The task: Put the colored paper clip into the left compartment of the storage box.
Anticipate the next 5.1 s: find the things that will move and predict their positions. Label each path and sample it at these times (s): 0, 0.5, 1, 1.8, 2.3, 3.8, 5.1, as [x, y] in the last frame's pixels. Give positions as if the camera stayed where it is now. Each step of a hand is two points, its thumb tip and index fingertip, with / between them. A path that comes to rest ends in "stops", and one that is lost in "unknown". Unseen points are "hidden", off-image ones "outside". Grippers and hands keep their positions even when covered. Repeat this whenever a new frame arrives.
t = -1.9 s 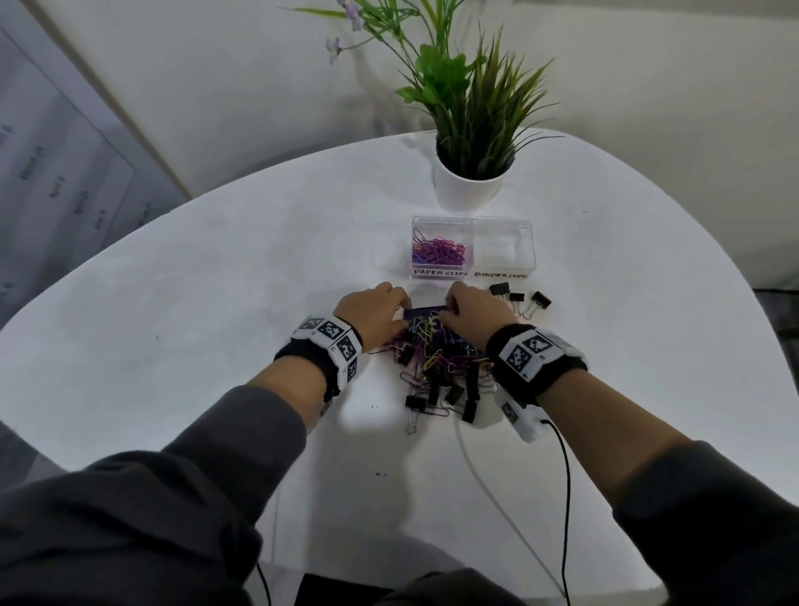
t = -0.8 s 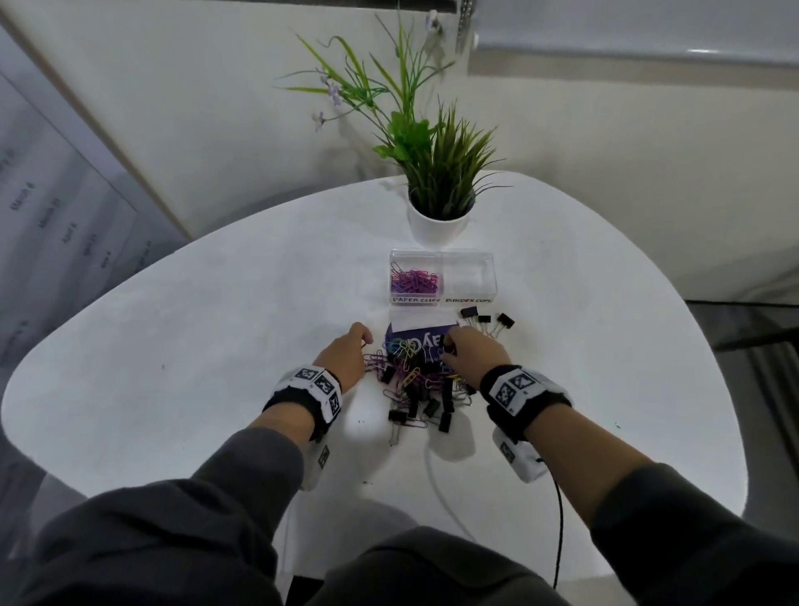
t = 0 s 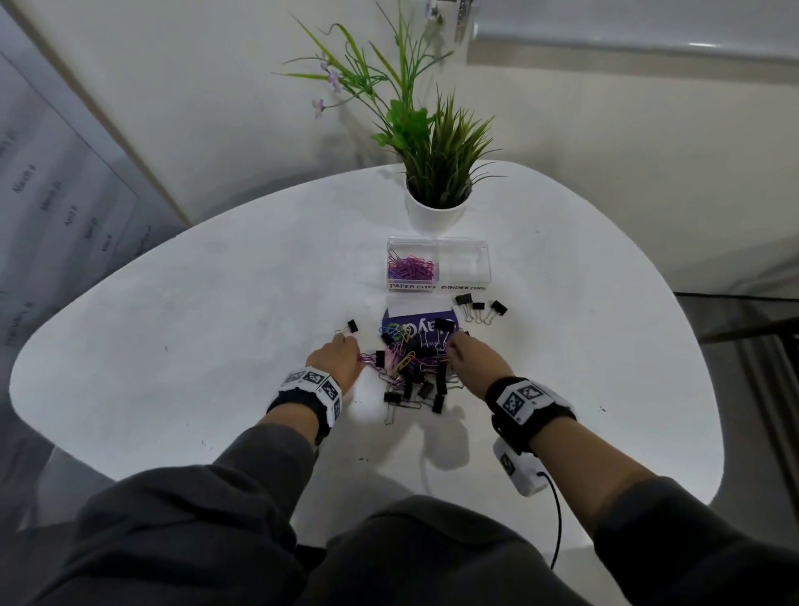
left hand: [363, 356]/[352, 349] [344, 343]/[350, 340] [336, 369]/[342, 361] [335, 351]/[350, 338] [393, 360]/[385, 339] [360, 325]/[356, 337] [363, 341]/[379, 327]
right hand: [451, 349]/[450, 355] [457, 358]/[447, 350] [452, 351]/[445, 347] [452, 342]/[453, 343] [475, 348]/[461, 359] [461, 332]/[450, 333] [497, 331]/[506, 328]

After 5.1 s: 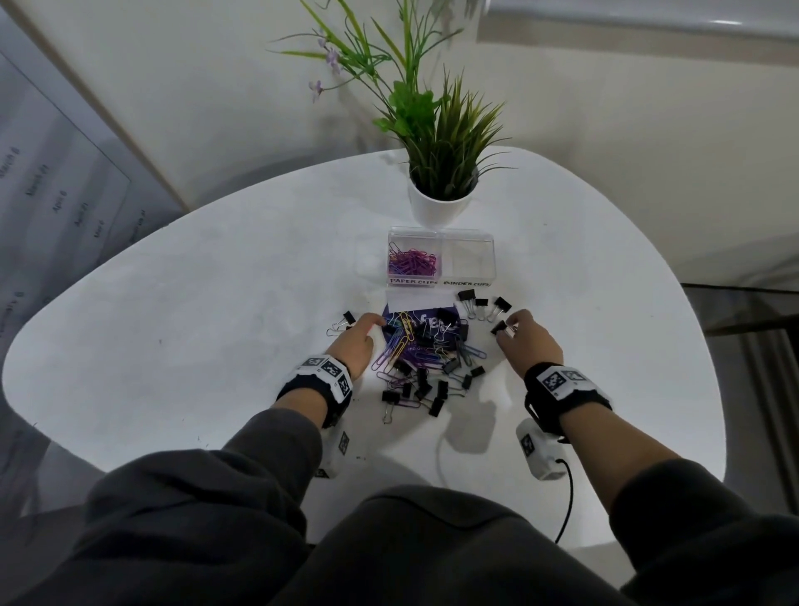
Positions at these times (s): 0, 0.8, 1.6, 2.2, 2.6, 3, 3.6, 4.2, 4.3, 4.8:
left hand: [362, 338]/[379, 324] [361, 335]/[376, 324] [390, 342]/[379, 335] [364, 324]/[361, 335] [359, 330]/[363, 334] [365, 328]/[357, 338] [377, 348]/[362, 337] [362, 332]/[351, 337] [359, 328]/[350, 331] [336, 317]/[330, 321]
right hand: [501, 330]/[509, 326] [495, 332]/[482, 318] [462, 346]/[468, 346] [489, 344]/[485, 336] [482, 345]/[484, 344] [444, 332]/[449, 339] [469, 356]/[477, 344] [438, 351]/[443, 348] [442, 341]/[449, 342] [426, 243]/[419, 253]

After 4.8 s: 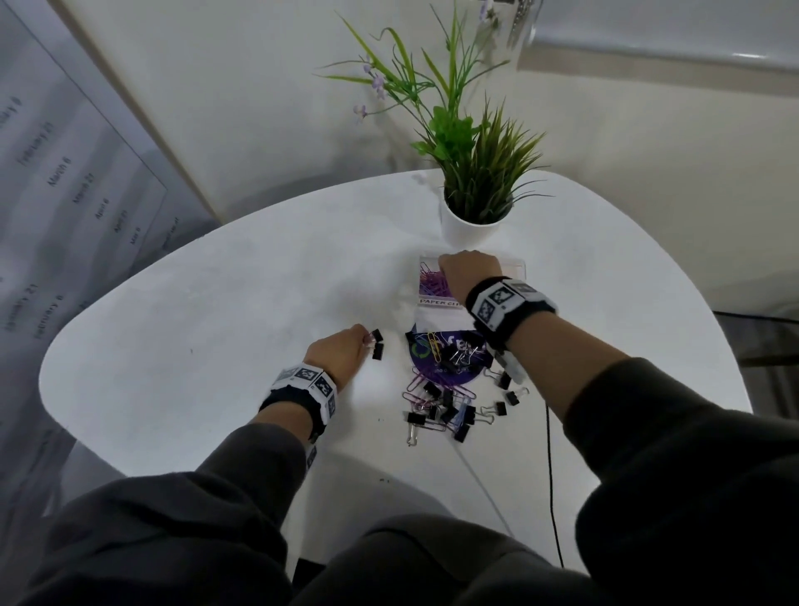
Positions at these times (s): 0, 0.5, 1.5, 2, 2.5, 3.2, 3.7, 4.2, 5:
left hand: [366, 335]/[358, 338] [424, 260]/[423, 262] [425, 340]/[433, 334] [413, 343]/[426, 332] [412, 358]/[410, 343] [399, 359]/[405, 361] [428, 370]/[420, 351] [412, 368]/[410, 355] [397, 362]/[388, 364]
right hand: [459, 266]/[451, 275] [474, 303]/[466, 305] [484, 351]/[482, 341] [493, 357]/[487, 354] [485, 343]/[493, 364] [456, 358]/[463, 349] [475, 352]/[473, 346] [464, 383]/[470, 379] [484, 370]/[472, 373]

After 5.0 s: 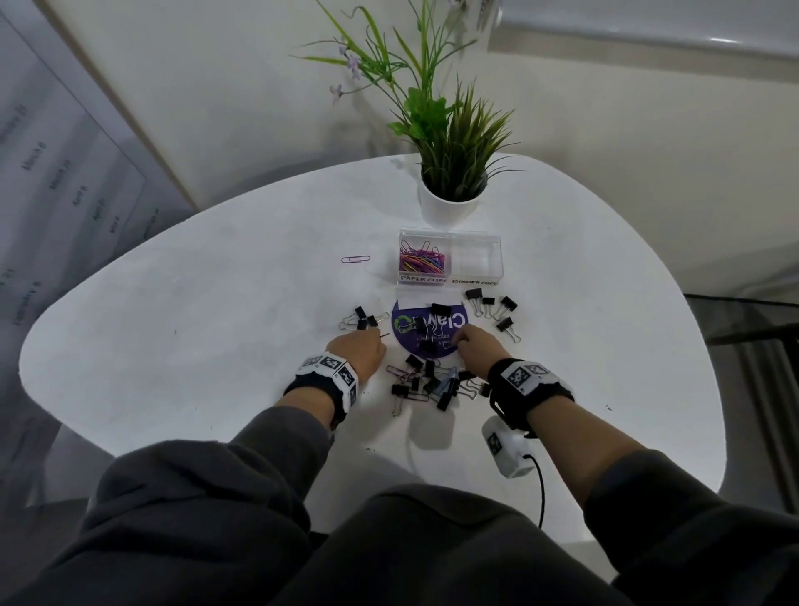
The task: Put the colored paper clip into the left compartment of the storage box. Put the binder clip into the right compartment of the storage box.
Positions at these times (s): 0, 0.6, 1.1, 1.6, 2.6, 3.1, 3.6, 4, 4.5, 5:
left hand: [380, 336]/[371, 340] [381, 339]/[377, 344] [409, 367]/[400, 359] [368, 330]/[372, 329] [405, 342]/[402, 331] [395, 342]/[392, 336] [424, 382]/[405, 377] [421, 382]/[411, 376] [348, 255]/[344, 258] [363, 265]/[351, 266]
right hand: [464, 342]/[453, 346] [437, 326]/[443, 334] [428, 340]/[438, 340] [461, 329]/[455, 321] [450, 332]/[447, 324] [460, 360]/[452, 359] [445, 379]/[443, 366] [453, 358]/[458, 357] [454, 313]/[452, 309] [441, 277]/[432, 276]

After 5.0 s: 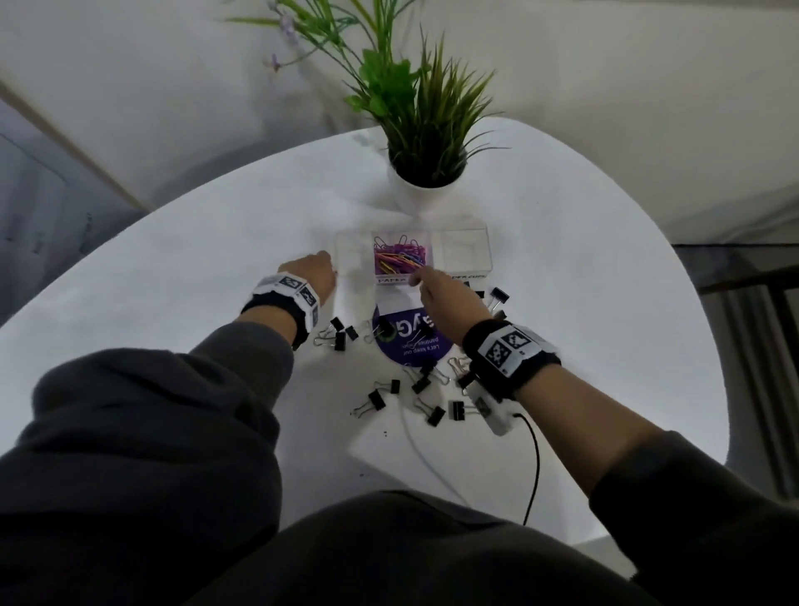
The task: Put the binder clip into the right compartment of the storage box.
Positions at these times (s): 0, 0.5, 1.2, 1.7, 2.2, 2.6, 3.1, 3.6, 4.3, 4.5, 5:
left hand: [334, 269]/[321, 270] [321, 266]/[327, 266] [418, 274]/[431, 255] [409, 343]/[421, 324] [418, 331]/[410, 333] [426, 366]/[432, 346] [427, 354]/[420, 353] [419, 389]/[411, 359] [415, 265]/[391, 268] [444, 238]/[434, 225] [464, 247]/[468, 232]
right hand: [423, 280]/[413, 278] [394, 258]/[382, 238] [514, 317]/[496, 282] [497, 339]/[487, 325] [487, 351]/[493, 342] [484, 357]/[477, 337] [498, 350]/[488, 353] [457, 377]/[472, 356] [464, 240]/[459, 217] [514, 269]/[502, 255] [502, 329]/[483, 302]

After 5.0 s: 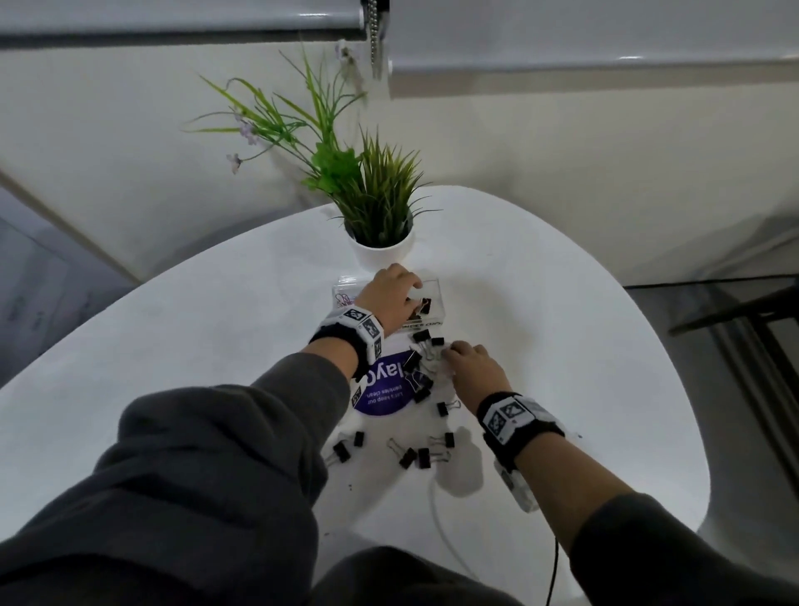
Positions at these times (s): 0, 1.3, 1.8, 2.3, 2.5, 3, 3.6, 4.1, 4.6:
left hand: [414, 296]/[419, 283] [409, 389]/[403, 364] [363, 372]/[379, 354] [313, 377]/[296, 369] [327, 377]/[305, 373] [332, 411]/[321, 399] [326, 384]/[311, 384] [390, 294]/[391, 287] [383, 320]/[385, 319]
right hand: [462, 372]/[443, 347] [439, 354]/[445, 346] [435, 350]/[422, 324] [421, 359]/[434, 350] [426, 358]/[433, 350] [433, 374]/[445, 369] [420, 340]/[432, 330] [428, 304]/[420, 285] [446, 420]/[442, 402]

